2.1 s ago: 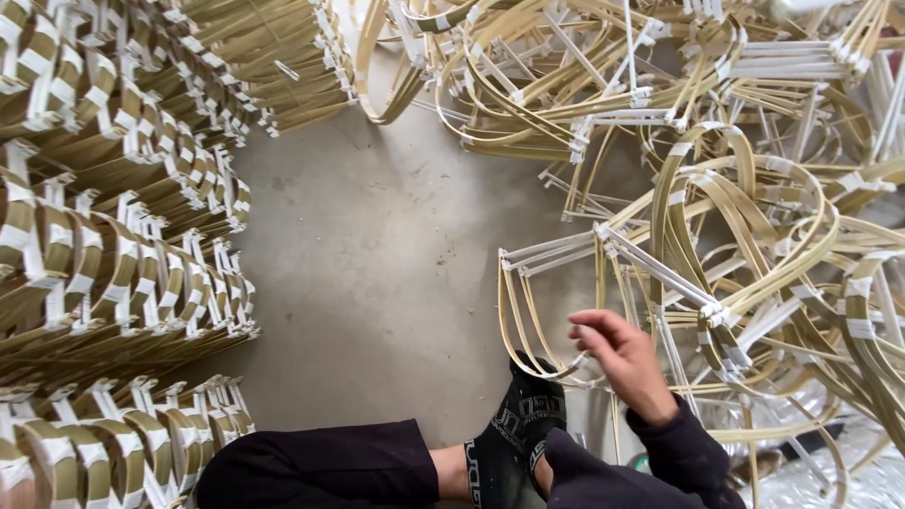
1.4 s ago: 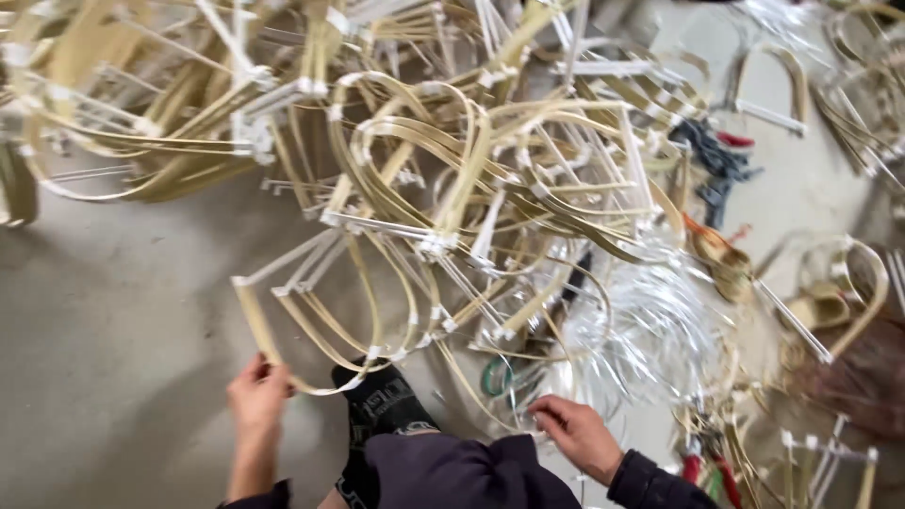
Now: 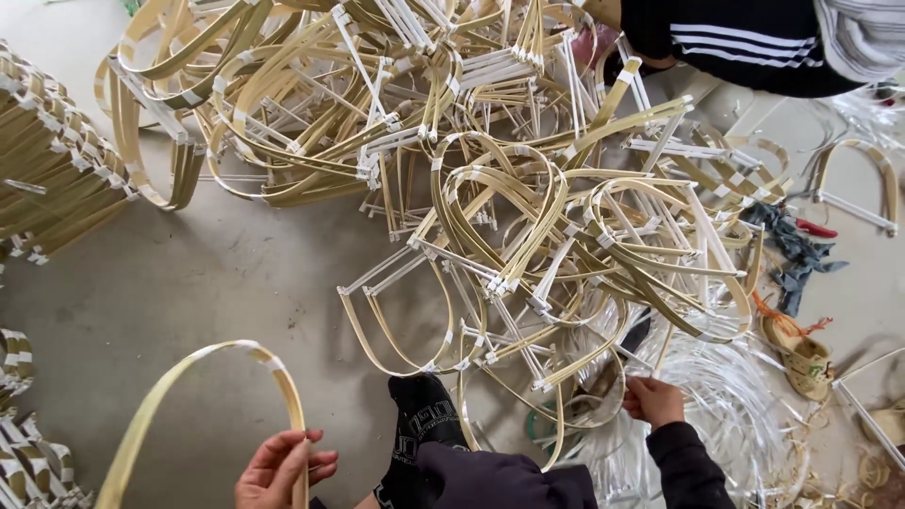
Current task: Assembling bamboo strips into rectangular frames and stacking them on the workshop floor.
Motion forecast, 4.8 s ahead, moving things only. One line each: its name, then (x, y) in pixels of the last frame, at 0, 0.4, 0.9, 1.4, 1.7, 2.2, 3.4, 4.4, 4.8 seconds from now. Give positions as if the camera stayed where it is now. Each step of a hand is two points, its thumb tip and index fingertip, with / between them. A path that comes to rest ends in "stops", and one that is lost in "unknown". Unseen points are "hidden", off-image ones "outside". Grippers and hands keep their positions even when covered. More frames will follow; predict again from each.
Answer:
U-shaped bamboo frame with white crossbar: (205, 438) (232, 461) outside outside (298, 497) (294, 474) (300, 470) outside (303, 487)
dark-bladed knife: (632, 344) (620, 362) (543, 406) outside outside outside outside outside outside
left hand: (298, 448)/(303, 436) (319, 467)/(299, 431) outside/(271, 463) outside/(267, 469) outside/(287, 461) (279, 495)/(307, 469) outside/(284, 495) outside outside
right hand: (630, 377)/(626, 386) (614, 367)/(625, 378) unknown

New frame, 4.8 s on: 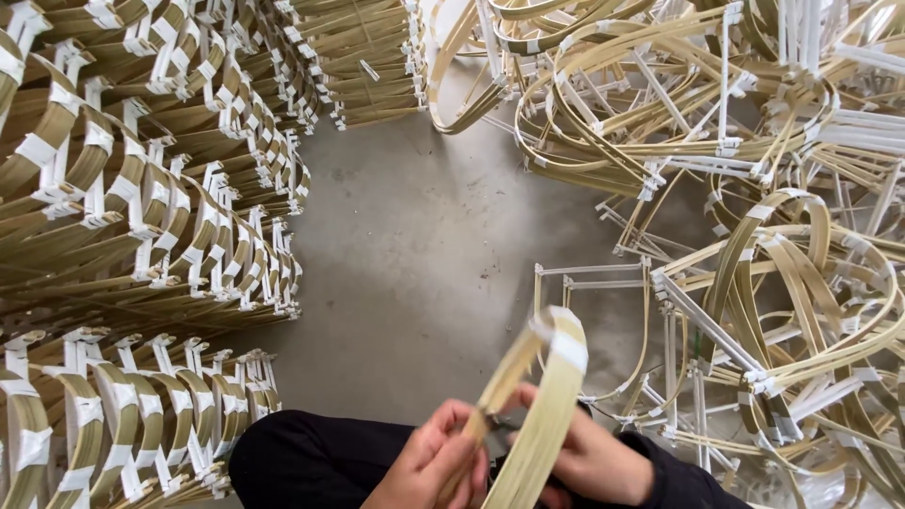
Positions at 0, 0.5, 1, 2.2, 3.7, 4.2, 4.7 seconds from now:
U-shaped bamboo frame with white crossbar: (523, 417) (520, 416) (476, 396) (485, 401) hidden hidden (420, 326)
dark-bladed knife: (506, 428) (500, 436) (512, 438) (546, 413) hidden outside outside
left hand: (465, 444)/(483, 435) (467, 442)/(481, 434) (466, 435)/(483, 409) (471, 451)/(491, 427) unknown
right hand: (519, 448)/(501, 415) (512, 445)/(494, 417) (511, 435)/(490, 404) (530, 429)/(527, 372) outside outside outside

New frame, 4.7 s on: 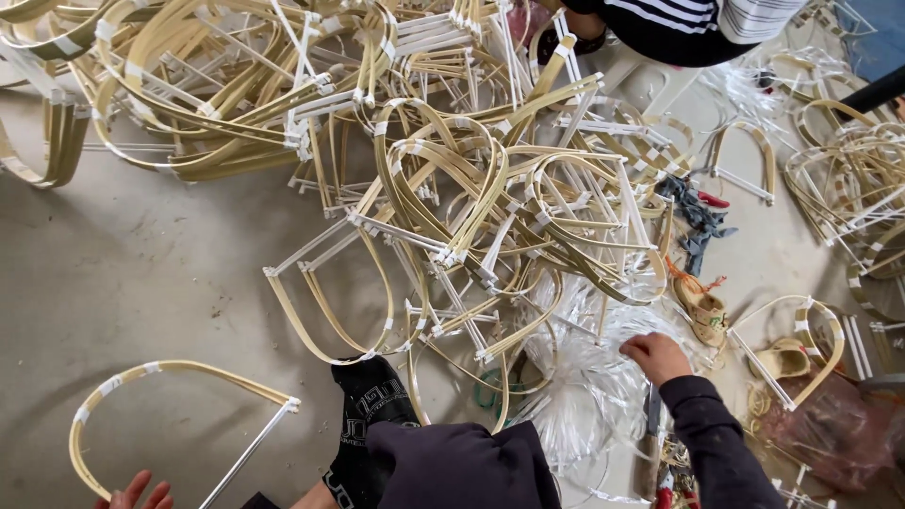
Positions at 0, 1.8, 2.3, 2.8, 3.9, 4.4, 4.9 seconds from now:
U-shaped bamboo frame with white crossbar: (177, 431) hidden hidden hidden (239, 418) (269, 466) (218, 408)
clear plastic tying strip: (587, 332) hidden hidden (211, 349) (150, 366) (168, 371) (151, 380)
right hand: (624, 345)/(627, 342) (223, 343)/(225, 341) unknown

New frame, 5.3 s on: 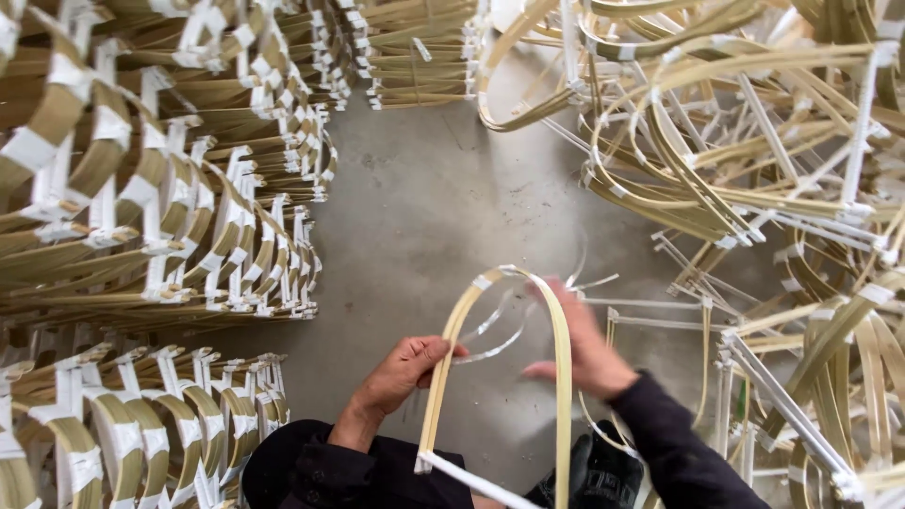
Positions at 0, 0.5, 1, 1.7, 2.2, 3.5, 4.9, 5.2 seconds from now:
U-shaped bamboo frame with white crossbar: (495, 389) (474, 340) (485, 323) (490, 323) (490, 323) hidden hidden hidden
clear plastic tying strip: (502, 325) (506, 349) (493, 333) stops
U-shaped bamboo frame with white crossbar: (643, 368) (643, 368) (643, 368) (495, 325) (488, 332) hidden hidden hidden
U-shaped bamboo frame with white crossbar: (672, 385) (672, 385) (672, 385) (672, 385) (632, 279) (491, 331) (491, 331) hidden
U-shaped bamboo frame with white crossbar: hidden hidden hidden hidden hidden outside (832, 249) (493, 351)
left hand: (443, 342)/(461, 358) (422, 317)/(426, 323) (443, 324)/(426, 293) (425, 298)/(447, 305) (443, 325)/(434, 298) (441, 330)/(431, 303) (436, 316)/(425, 295) (404, 294)/(430, 297)
right hand: (528, 369)/(536, 285) (605, 388)/(605, 402) (685, 374)/(719, 335) (558, 341)/(571, 308) (618, 327)/(621, 302) outside (732, 367)/(740, 336) (559, 355)/(551, 349)

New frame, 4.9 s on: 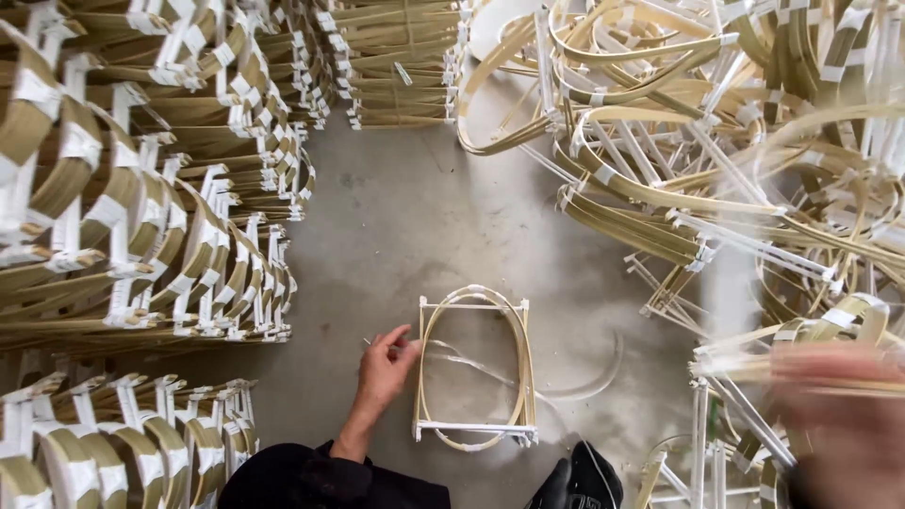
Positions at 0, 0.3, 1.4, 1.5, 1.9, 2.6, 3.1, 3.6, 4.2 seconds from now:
U-shaped bamboo frame with white crossbar: (799, 283) (474, 385) (481, 370) (481, 370) hidden hidden hidden hidden hidden
U-shaped bamboo frame with white crossbar: hidden hidden (481, 341) (467, 364) (464, 371) hidden hidden hidden hidden
U-shaped bamboo frame with white crossbar: hidden hidden hidden hidden (873, 201) (471, 371) stops
U-shaped bamboo frame with white crossbar: (636, 226) (636, 226) (636, 226) (636, 226) (636, 226) (636, 226) (609, 234) (575, 235) (577, 266)
left hand: (418, 348)/(408, 326) (385, 324)/(412, 328) (389, 328)/(404, 318) (387, 330)/(414, 330) (414, 363)/(405, 332) (412, 344)/(410, 329) (420, 357)/(404, 328) stops
right hand: (712, 403)/(718, 371) (541, 389)/(533, 383) (573, 385)/(568, 360) (550, 395)/(542, 380) (753, 257)/(804, 244) (548, 418)/(516, 386) (654, 245)/(657, 235) (654, 263)/(653, 247) (666, 303)/(665, 282)

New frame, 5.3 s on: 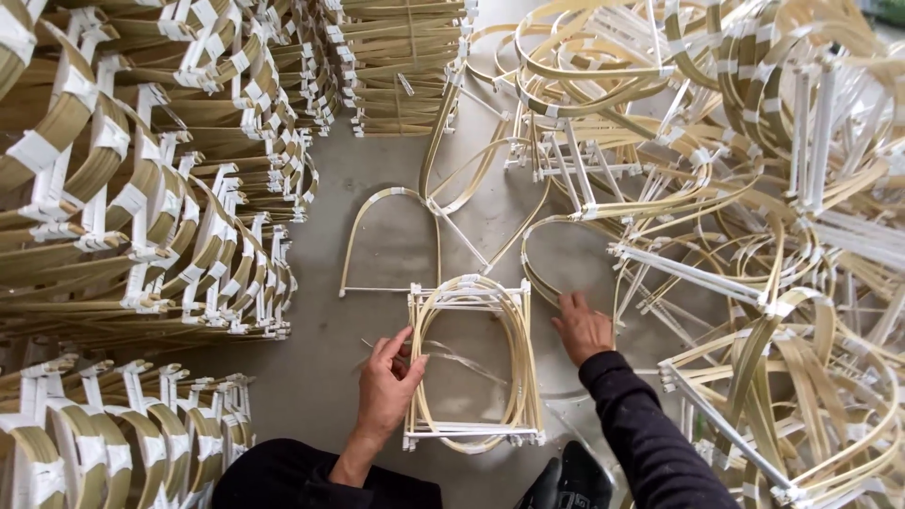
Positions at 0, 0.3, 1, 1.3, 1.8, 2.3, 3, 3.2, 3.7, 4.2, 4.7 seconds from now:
clear plastic tying strip: (470, 363) (470, 363) (470, 363) (470, 363) (470, 363) (470, 363) (470, 363) (470, 363) (470, 363) (475, 354) (421, 346)
U-shaped bamboo frame with white crossbar: (573, 262) (569, 248) (631, 249) (632, 241) (483, 372) (483, 372) hidden hidden hidden hidden hidden
U-shaped bamboo frame with white crossbar: hidden hidden hidden (537, 285) (537, 285) (609, 205) (494, 363) (488, 362) (489, 350) (497, 359) (497, 359)
left hand: (425, 359)/(413, 328) (421, 355)/(412, 328) (425, 351)/(418, 325) (428, 353)/(421, 327) (411, 339)/(420, 331) (422, 354)/(416, 331) (412, 330)/(410, 320) (414, 331)/(454, 334) (420, 328)/(468, 334) (428, 341)/(428, 332) (396, 357)/(396, 351)
right hand: (557, 321)/(567, 303) (582, 299)/(584, 293) (680, 289)/(679, 273) (665, 349)/(656, 325) (566, 348)/(559, 308) (651, 281)/(642, 272) (584, 343)/(562, 332) (554, 347)/(530, 333) (536, 333)/(527, 313) (555, 331)/(562, 305) (471, 367)/(471, 352)

